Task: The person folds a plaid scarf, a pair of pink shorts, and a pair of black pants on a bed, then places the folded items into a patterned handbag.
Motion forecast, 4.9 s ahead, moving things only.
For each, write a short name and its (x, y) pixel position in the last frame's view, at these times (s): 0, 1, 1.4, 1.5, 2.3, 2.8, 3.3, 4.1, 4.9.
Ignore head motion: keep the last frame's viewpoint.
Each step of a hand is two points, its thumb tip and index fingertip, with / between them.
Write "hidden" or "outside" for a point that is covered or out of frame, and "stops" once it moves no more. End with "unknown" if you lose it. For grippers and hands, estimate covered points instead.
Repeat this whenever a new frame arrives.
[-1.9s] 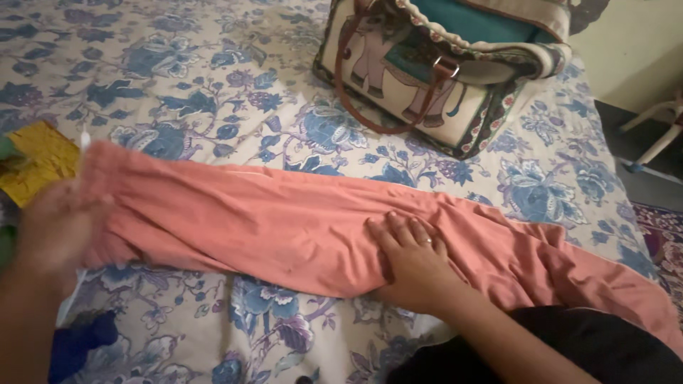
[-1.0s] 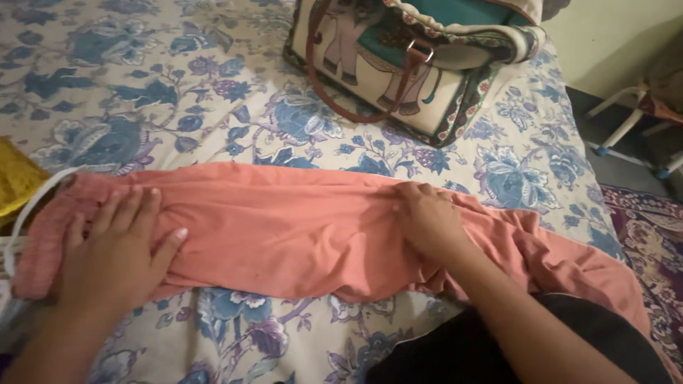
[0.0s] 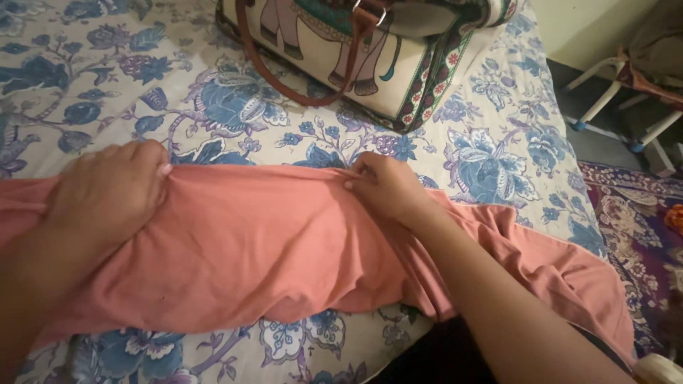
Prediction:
pink drawstring pants: (304, 243) (298, 237) (263, 239) (254, 237) (164, 286) (210, 287) (251, 282) (359, 285) (363, 245)
left hand: (163, 168)/(154, 164) outside outside outside outside (161, 269)/(117, 213) (190, 284)/(179, 219) (383, 211)/(370, 206) (413, 289)/(408, 294)
right hand: (349, 188)/(356, 174) (105, 277)/(144, 202) (53, 242)/(126, 173) (51, 238)/(126, 171) outside (234, 305)/(221, 241) (417, 280)/(420, 264) (501, 292)/(511, 283) (520, 246)/(527, 215)

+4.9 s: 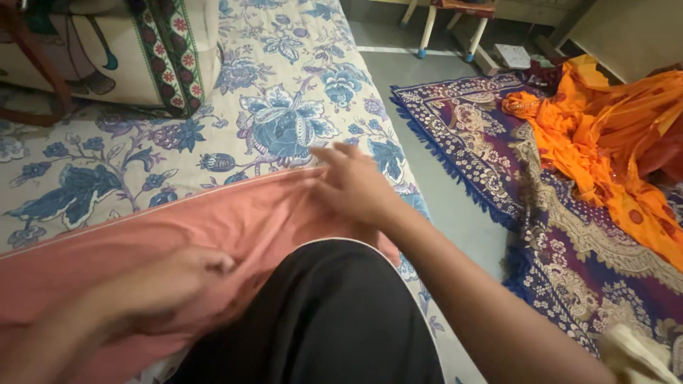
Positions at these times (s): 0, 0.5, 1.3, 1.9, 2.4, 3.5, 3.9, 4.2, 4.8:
pink drawstring pants: (144, 251) (178, 266) (157, 262) (146, 271) (131, 281) (114, 275) (107, 278) (113, 265) (102, 279)
left hand: (229, 267)/(235, 273) (161, 241)/(142, 206) (114, 257)/(107, 239) (52, 272)/(54, 256) (36, 260)/(33, 251) (34, 219)/(45, 229) (52, 238)/(44, 223) (133, 265)/(78, 220) (136, 262)/(46, 238)
right hand: (318, 183)/(319, 151) (355, 175)/(375, 183) (344, 171)/(339, 160) (377, 136)/(380, 133) (358, 144)/(363, 144) (357, 160)/(356, 130) (357, 154)/(354, 132) (306, 187)/(310, 148) (313, 166)/(342, 130)

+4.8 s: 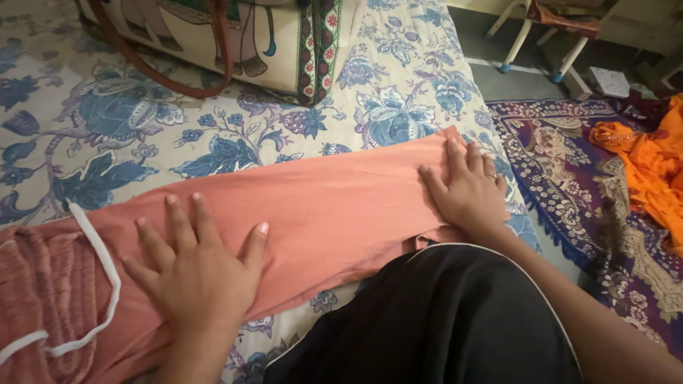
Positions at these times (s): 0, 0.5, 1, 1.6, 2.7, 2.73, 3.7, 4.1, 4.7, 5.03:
pink drawstring pants: (229, 240) (226, 242) (129, 273) (123, 278) (80, 295) (78, 296) (83, 291) (80, 297) (78, 292) (72, 292)
left hand: (262, 231)/(194, 195) (255, 232)/(189, 197) (169, 202)/(219, 200) (125, 247)/(118, 206) (194, 249)/(155, 209) (195, 249)/(153, 209) (237, 282)/(164, 206) (224, 272)/(162, 209) (166, 358)/(146, 286) (99, 361)/(70, 298)
right hand: (424, 168)/(455, 138) (447, 170)/(459, 173) (207, 209)/(208, 195) (240, 221)/(239, 173) (197, 255)/(196, 202) (197, 255)/(197, 202) (268, 188)/(312, 154) (299, 204)/(315, 177) (305, 232)/(301, 187) (306, 238)/(290, 220)

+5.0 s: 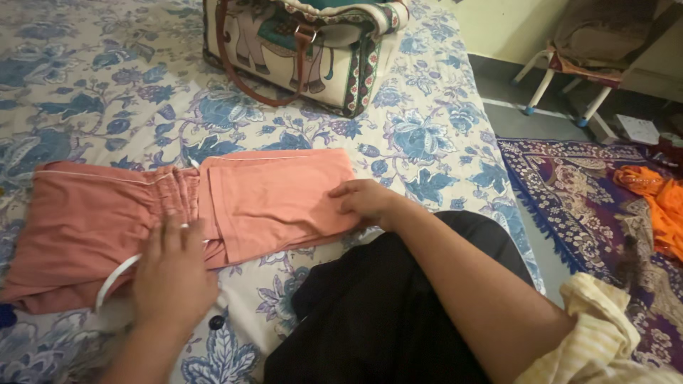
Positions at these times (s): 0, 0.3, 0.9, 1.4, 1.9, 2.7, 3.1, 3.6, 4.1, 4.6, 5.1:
pink drawstring pants: (194, 217) (196, 215) (214, 228) (216, 228) (215, 232) (216, 232) (215, 232) (214, 238) (214, 234) stops
left hand: (205, 263)/(196, 216) (205, 255)/(216, 226) (225, 257)/(199, 228) (185, 208)/(193, 193) (216, 228)/(218, 222) (230, 242)/(232, 235) (209, 226)/(207, 219) (216, 183)/(210, 164) (205, 159)/(203, 149) (199, 116)/(195, 109) (208, 222)/(202, 211)
right hand: (344, 210)/(333, 198) (347, 213)/(330, 198) (358, 210)/(355, 194) (334, 197)/(343, 173) (311, 200)/(312, 180) (262, 224)/(258, 204) (234, 249)/(222, 209) (231, 256)/(224, 214) (229, 254)/(223, 215) (228, 248)/(219, 219) (233, 235)/(223, 221)

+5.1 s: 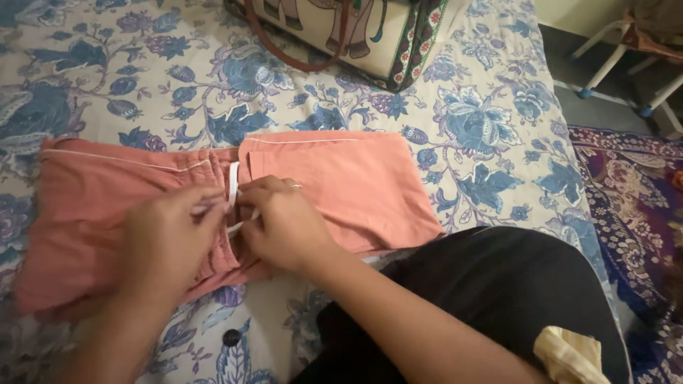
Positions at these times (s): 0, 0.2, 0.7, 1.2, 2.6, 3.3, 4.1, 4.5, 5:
pink drawstring pants: (233, 215) (233, 217) (231, 219) (230, 220) (225, 215) (214, 222) (144, 219) (148, 224) (146, 227)
left hand: (223, 203)/(215, 188) (232, 220)/(226, 201) (231, 224)/(228, 197) (244, 216)/(220, 175) (260, 214)/(237, 172) (77, 166)/(138, 167) (46, 211)/(69, 208) (58, 217)/(34, 193) (148, 231)/(102, 171)
right hand: (252, 222)/(240, 203) (253, 227)/(248, 213) (250, 223)/(252, 210) (254, 212)/(247, 195) (415, 173)/(427, 180) (305, 139)/(309, 132) (39, 234)/(64, 218) (140, 222)/(178, 164) (154, 220)/(175, 166)

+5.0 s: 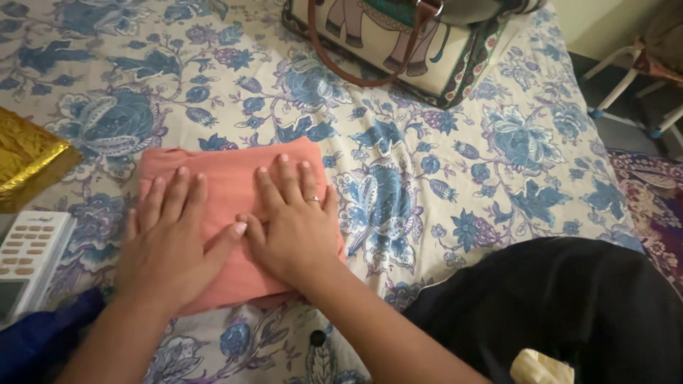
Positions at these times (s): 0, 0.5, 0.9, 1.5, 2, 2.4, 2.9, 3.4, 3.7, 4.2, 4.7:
pink drawstring pants: (237, 224) (243, 224) (246, 226) (237, 221) (161, 192) (257, 171) (288, 235) (306, 234) (315, 239) stops
left hand: (238, 227)/(199, 171) (248, 229)/(198, 172) (221, 215)/(172, 173) (168, 205)/(163, 212) (113, 165)/(129, 161) (289, 160)/(282, 138) (217, 219)/(177, 202) (263, 251)/(221, 191) (300, 251)/(264, 180) (320, 269)/(289, 192) (318, 266)/(289, 194)
right hand: (246, 217)/(264, 169) (260, 180)/(289, 141) (307, 176)/(335, 145) (314, 225)/(338, 175) (334, 209)/(340, 183) (368, 182)/(337, 186) (344, 212)/(351, 180) (381, 192)/(398, 147) (374, 203)/(380, 166) (337, 192)/(360, 155) (353, 169)/(370, 145)

